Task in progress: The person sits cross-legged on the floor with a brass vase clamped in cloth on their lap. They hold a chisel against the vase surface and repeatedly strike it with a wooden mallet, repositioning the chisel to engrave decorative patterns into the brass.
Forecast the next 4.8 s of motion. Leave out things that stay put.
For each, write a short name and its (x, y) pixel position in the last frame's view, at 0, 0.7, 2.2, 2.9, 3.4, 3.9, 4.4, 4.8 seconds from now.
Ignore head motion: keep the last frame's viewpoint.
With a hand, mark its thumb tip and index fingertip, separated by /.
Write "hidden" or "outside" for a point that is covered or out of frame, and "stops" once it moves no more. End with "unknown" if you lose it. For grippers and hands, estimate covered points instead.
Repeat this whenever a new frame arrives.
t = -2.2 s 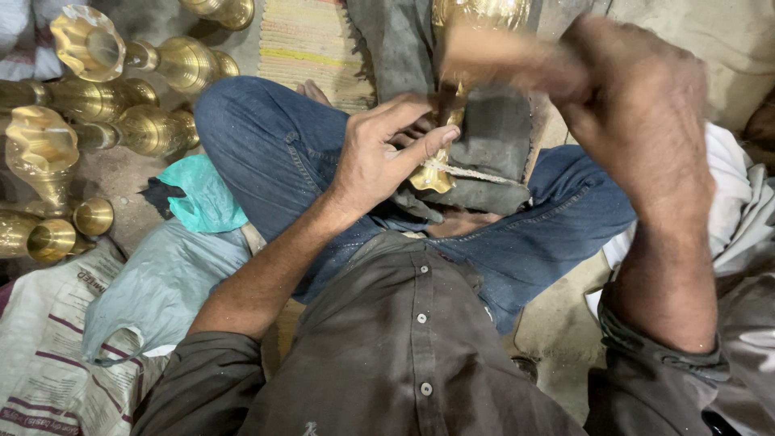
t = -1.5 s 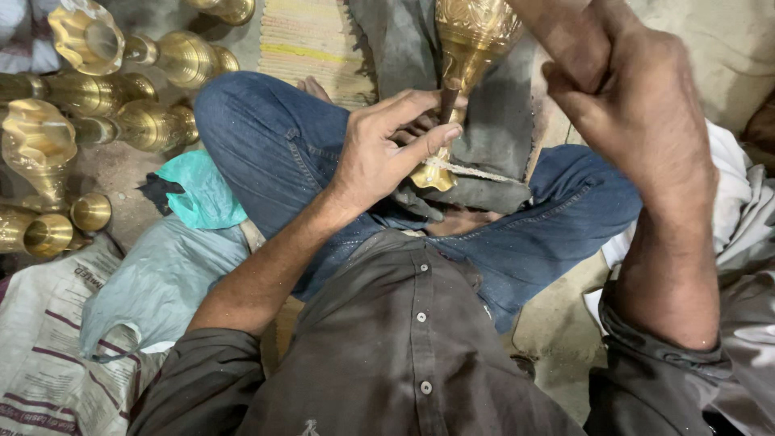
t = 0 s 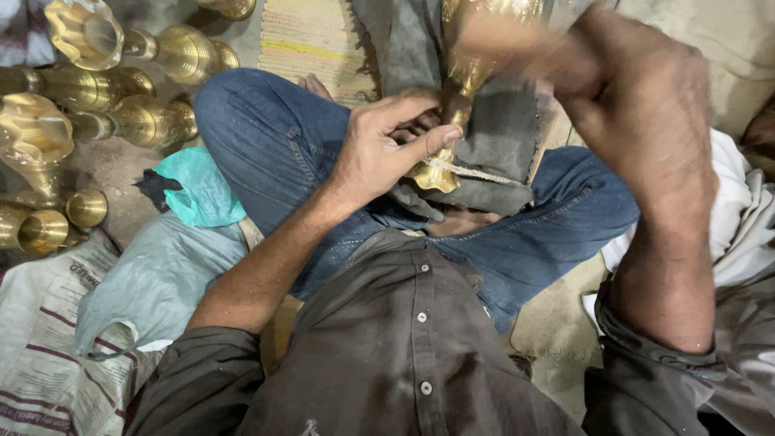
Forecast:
wooden mallet stick: (563, 58) (568, 55) (556, 73) (573, 92) (538, 111) (561, 110) (445, 180) (478, 176)
small metal chisel: (447, 109) (446, 107) (436, 123) (454, 116) (445, 115) (359, 83) (388, 108) (415, 125)
engraved brass vase: (481, 27) (481, 27) (481, 27) (481, 27) (481, 27) (481, 27) (484, 16) (488, 6)
left hand: (453, 137)/(447, 105) (450, 135)/(447, 100) (443, 146)/(443, 111) (450, 143)/(448, 108) (447, 136)/(438, 105) (377, 103)/(371, 79) (405, 129)/(400, 107) (413, 140)/(414, 113)
right hand: (560, 79)/(579, 47) (562, 88)/(581, 64) (558, 100)/(582, 69) (559, 115)/(582, 85) (544, 129)/(560, 101) (529, 137)/(558, 117) (454, 193)/(459, 157) (464, 184)/(485, 153)

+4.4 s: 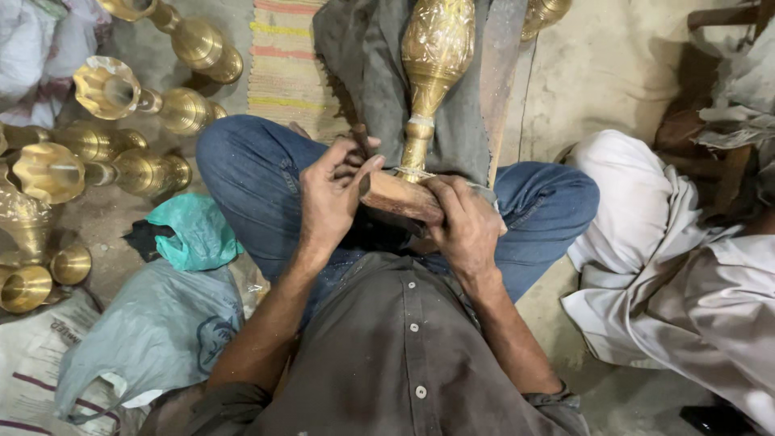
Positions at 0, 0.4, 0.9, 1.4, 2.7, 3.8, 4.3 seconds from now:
wooden mallet stick: (420, 203) (448, 197) (458, 180) (471, 178) (457, 172) (475, 177) (484, 180)
small metal chisel: (364, 145) (389, 157) (390, 160) (390, 170) (400, 178) hidden (353, 146)
left hand: (380, 161)/(374, 143) (389, 169)/(387, 147) (391, 173)/(391, 154) (393, 180)/(390, 160) (395, 199)/(409, 181) (393, 198)/(396, 179) (361, 161)/(353, 143)
right hand: (430, 215)/(430, 181) (438, 206)/(452, 176) (431, 198)/(455, 175) (444, 192)/(464, 171) (439, 196)/(462, 166) (447, 195)/(460, 165) (456, 181)/(468, 178)

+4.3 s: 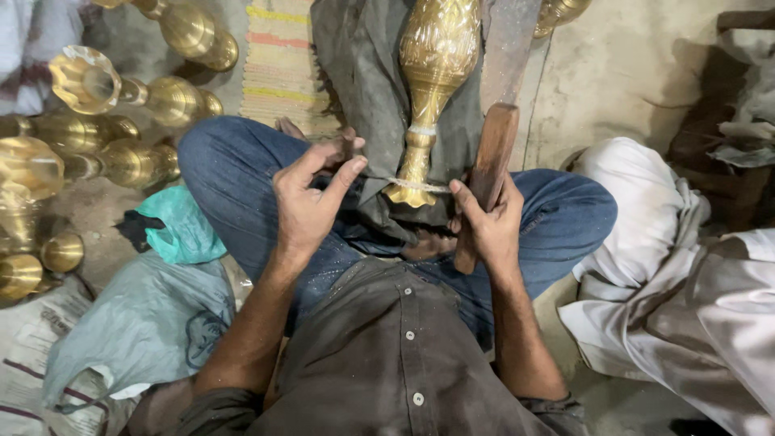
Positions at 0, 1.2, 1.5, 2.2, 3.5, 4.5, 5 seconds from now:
wooden mallet stick: (486, 184) (468, 182) (473, 181) (536, 101) (579, 116) (542, 119) (581, 112)
small metal chisel: (349, 145) (398, 52) (403, 67) (449, 91) (460, 92) stops
engraved brass vase: (437, 63) (425, 53) (427, 54) (435, 48) stops
left hand: (357, 162)/(349, 143) (413, 73)/(405, 32) (418, 89)/(416, 53) (449, 115)/(461, 75) (454, 115)/(471, 77) (452, 116)/(468, 75) (450, 115)/(462, 77)
right hand: (456, 184)/(469, 181) (439, 183)/(451, 163) (441, 182)/(453, 174) (528, 133)/(549, 87) (546, 132)/(582, 112) (546, 134)/(564, 129) (552, 121)/(585, 126)

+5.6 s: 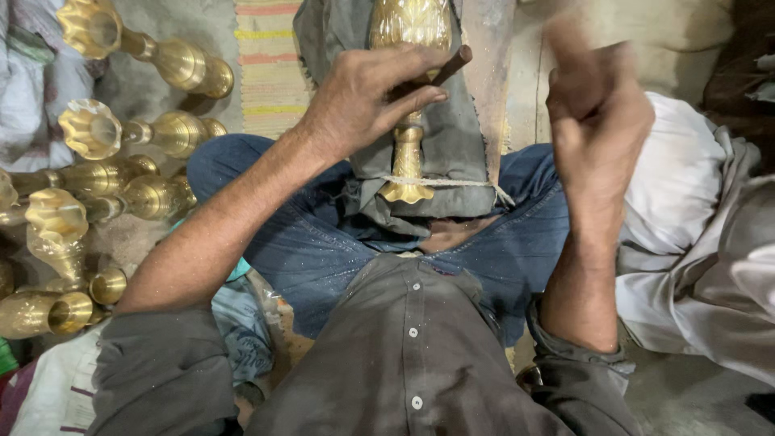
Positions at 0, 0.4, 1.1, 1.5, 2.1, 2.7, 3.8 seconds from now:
wooden mallet stick: (579, 75) (542, 85) (547, 78) (548, 75) (574, 49) (553, 64) (586, 30)
small metal chisel: (444, 73) (442, 73) (441, 69) (437, 68) (436, 65) (434, 64) (430, 62)
left hand: (439, 101)/(445, 58) (438, 101)/(445, 59) (436, 101)/(440, 57) (436, 97)/(440, 52) (437, 94)/(436, 49) (434, 92)/(429, 46) (428, 92)/(425, 48)
right hand: (563, 93)/(582, 76) (549, 96)/(573, 95) (561, 101)/(578, 78) (571, 92)/(587, 76) (585, 81)/(593, 52) (588, 69)/(591, 59) (581, 63)/(595, 29)

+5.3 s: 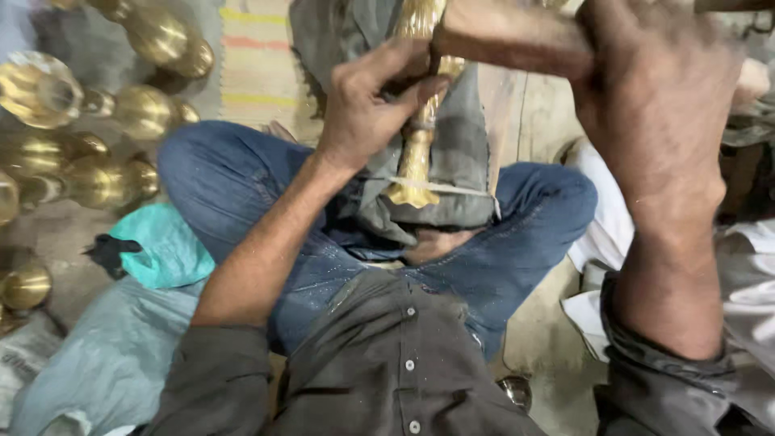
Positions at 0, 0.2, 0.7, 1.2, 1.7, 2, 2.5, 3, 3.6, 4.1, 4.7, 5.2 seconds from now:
wooden mallet stick: (563, 48) (570, 40) outside outside outside (569, 21) (557, 5) outside outside (547, 15) outside outside
left hand: (442, 83)/(431, 40) (446, 79)/(431, 40) (452, 86)/(450, 47) (447, 85)/(439, 44) (448, 91)/(446, 54) (445, 87)/(435, 54) (444, 90)/(439, 49) (446, 92)/(436, 53) stops
right hand: (596, 61)/(610, 36) (589, 60)/(609, 37) (606, 43)/(617, 11) (590, 30)/(619, 5) (595, 30)/outside (575, 27)/outside (573, 32)/outside (586, 29)/(612, 19) (571, 28)/outside (568, 23)/(583, 1) (575, 25)/(597, 27) (558, 23)/(584, 18)

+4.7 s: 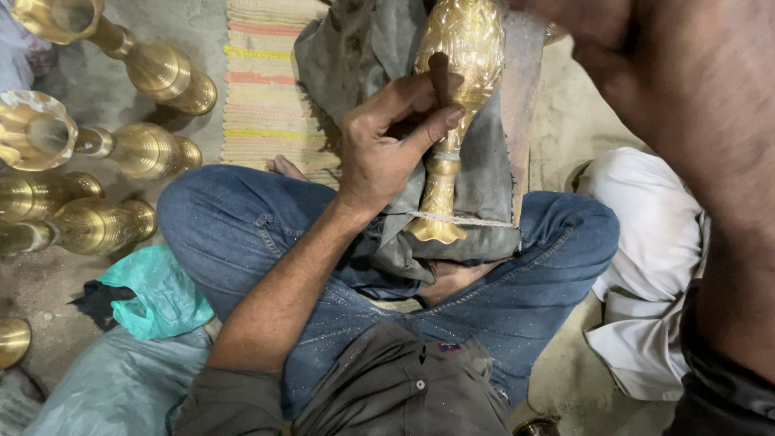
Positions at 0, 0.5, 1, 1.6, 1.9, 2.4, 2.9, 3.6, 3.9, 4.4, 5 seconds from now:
wooden mallet stick: (587, 17) (567, 21) (556, 40) (549, 39) (542, 31) outside (515, 23) (561, 48) (605, 60) (604, 67) (600, 67)
small metal chisel: (441, 85) (438, 85) (437, 94) (437, 95) (434, 91) (369, 74) (386, 64) (442, 80) stops
engraved brass vase: (460, 68) (460, 68) (460, 68) (460, 68) (460, 68) (458, 61) (461, 62) (484, 81) stops
left hand: (455, 117)/(447, 86) (455, 120)/(449, 83) (452, 122)/(439, 92) (454, 118)/(438, 110) (450, 124)/(441, 96) (391, 91)/(389, 80) (410, 91)/(400, 52) (451, 95)/(445, 68) (451, 93)/(444, 72) (452, 93)/(446, 71) (456, 94)/(458, 59)
right hand: (594, 50)/(617, 51) (577, 48)/(605, 42) (582, 51)/(606, 42) (583, 51)/(599, 38) (570, 50)/(591, 25) (489, 57)/outside (449, 74)/outside (562, 67)/(580, 20) (622, 73)/(634, 50) (623, 92)/(643, 62) (616, 88)/(640, 61)

